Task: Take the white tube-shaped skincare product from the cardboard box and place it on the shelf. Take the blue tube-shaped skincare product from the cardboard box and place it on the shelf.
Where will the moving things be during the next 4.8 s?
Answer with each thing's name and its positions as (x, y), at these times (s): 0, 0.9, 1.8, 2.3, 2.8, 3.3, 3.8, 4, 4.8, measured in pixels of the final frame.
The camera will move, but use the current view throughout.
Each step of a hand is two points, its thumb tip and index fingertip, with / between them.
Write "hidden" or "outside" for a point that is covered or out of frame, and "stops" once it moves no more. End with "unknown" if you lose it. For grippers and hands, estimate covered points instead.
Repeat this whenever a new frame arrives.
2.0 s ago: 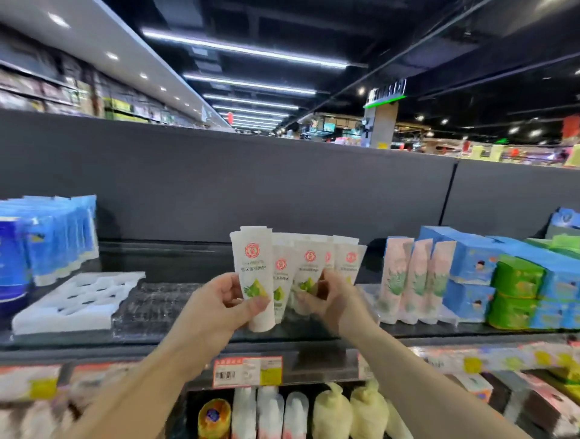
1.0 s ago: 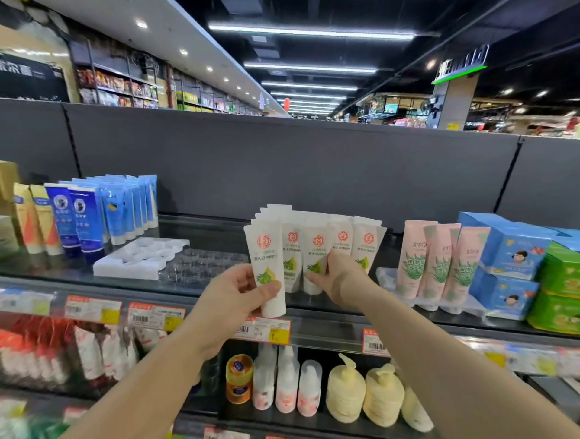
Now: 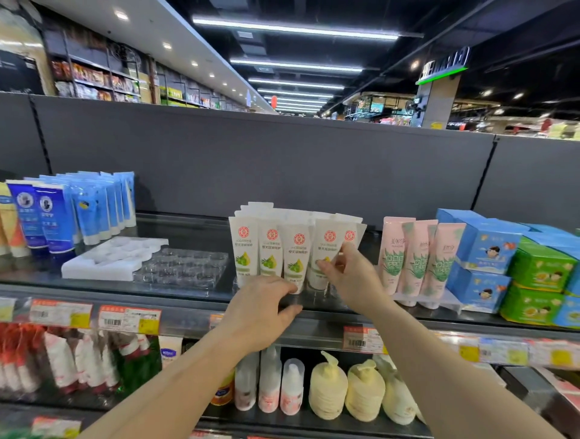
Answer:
left hand: (302, 300)/(299, 279) (304, 304)/(298, 274) outside unknown
right hand: (317, 261)/(324, 254) (317, 267)/(322, 262) outside unknown

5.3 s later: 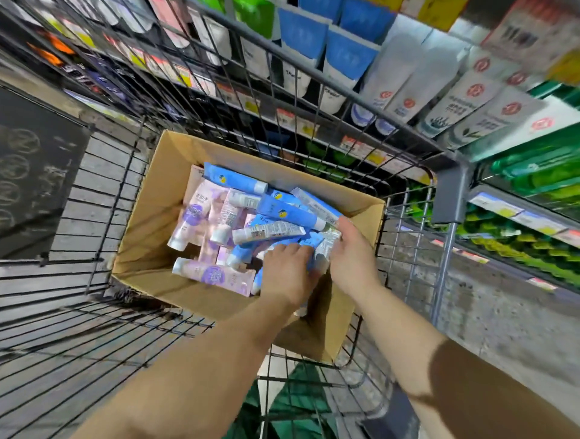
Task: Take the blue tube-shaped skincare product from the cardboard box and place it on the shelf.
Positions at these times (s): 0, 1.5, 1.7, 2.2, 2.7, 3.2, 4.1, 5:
white tube with green leaf print: (325, 247) (343, 231) (340, 229) (326, 237) (325, 240) (325, 245) (338, 233) (333, 236)
light blue tube with yellow logo: (269, 233) (269, 233) (269, 233) (269, 233) (269, 233) (269, 233) (269, 233) (279, 246)
left hand: (316, 265)/(309, 253) (228, 226)/(227, 222) (248, 248)/(244, 225) (250, 282)/(255, 250) (197, 255)/(205, 245) (236, 293)/(223, 289) (230, 262)/(228, 256) (267, 256)/(252, 249)
right hand: (337, 241)/(337, 218) (319, 254)/(331, 236) (311, 244)/(326, 231) (298, 259)/(314, 238) (307, 266)/(311, 251) (306, 266)/(311, 252) (315, 253)/(325, 244) (312, 258)/(320, 247)

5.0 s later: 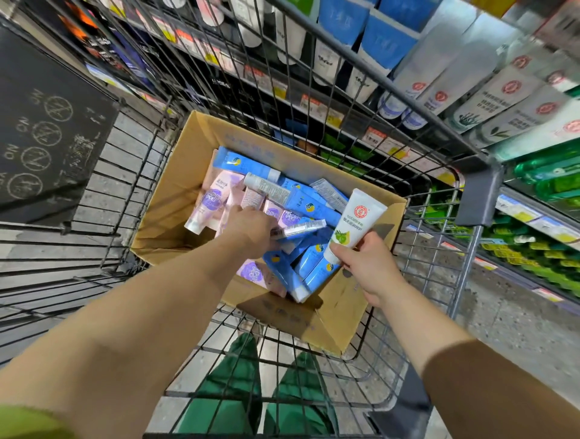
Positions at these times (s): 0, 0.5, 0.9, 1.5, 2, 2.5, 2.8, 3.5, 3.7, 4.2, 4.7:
white tube with green leaf print: (353, 224) (351, 232) (350, 237) (389, 211) hidden hidden hidden hidden hidden hidden hidden
light blue tube with yellow logo: (299, 230) (277, 234) (275, 238) (295, 198) hidden hidden hidden hidden hidden hidden hidden
left hand: (283, 241)/(268, 233) (277, 255)/(281, 250) (275, 256)/(281, 253) (294, 231)/(305, 223) unknown
right hand: (330, 244)/(340, 234) (328, 252)/(337, 237) (327, 257)/(335, 242) (353, 237)/(364, 220) unknown

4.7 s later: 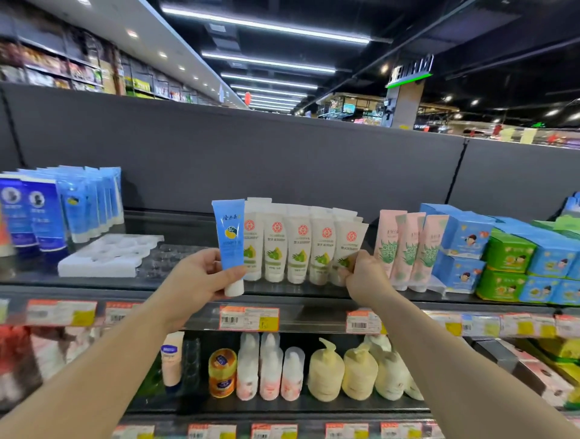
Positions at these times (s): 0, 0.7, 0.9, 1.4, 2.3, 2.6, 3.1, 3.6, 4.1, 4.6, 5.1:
light blue tube with yellow logo: (230, 244) (163, 232) (143, 223) (174, 206) (165, 215) (163, 219) (152, 219) stops
left hand: (244, 269)/(243, 256) (176, 267)/(175, 249) (157, 256)/(155, 240) (127, 259)/(136, 244) (135, 275)/(155, 258) (134, 275)/(154, 262) (119, 267)/(141, 249) (51, 289)/(70, 262) outside outside outside
right hand: (341, 268)/(350, 260) (155, 259)/(171, 243) (138, 246)/(146, 237) (171, 222)/(178, 217) (164, 228)/(174, 217) (163, 233)/(176, 220) (167, 236)/(192, 214) (84, 286)/(116, 254) outside outside outside

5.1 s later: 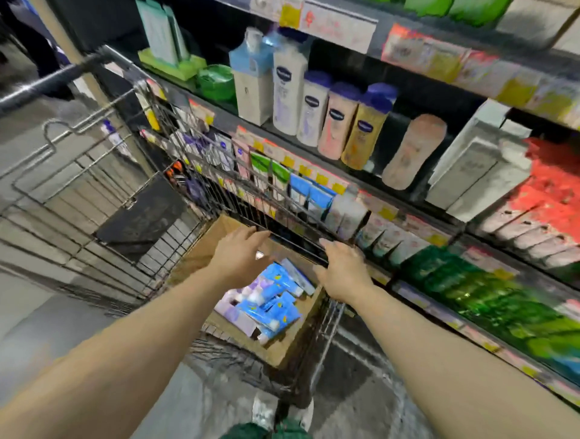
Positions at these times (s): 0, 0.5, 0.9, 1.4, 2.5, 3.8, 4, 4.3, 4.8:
light blue tube with yellow logo: (257, 315) (257, 315) (257, 315) (264, 315) (296, 284) outside outside hidden hidden
light blue tube with yellow logo: hidden (269, 293) (269, 293) (269, 293) (267, 296) (508, 257) outside outside hidden
left hand: (273, 253)/(268, 226) (250, 275)/(251, 252) (248, 302)/(256, 285) (257, 319)/(266, 307) (257, 301)/(250, 297) (524, 311)/(502, 289) outside outside unknown
right hand: (312, 262)/(321, 236) (296, 268)/(303, 252) (283, 303)/(292, 288) (275, 310)/(285, 295) (286, 287)/(288, 290) (533, 311)/(550, 311) outside outside unknown

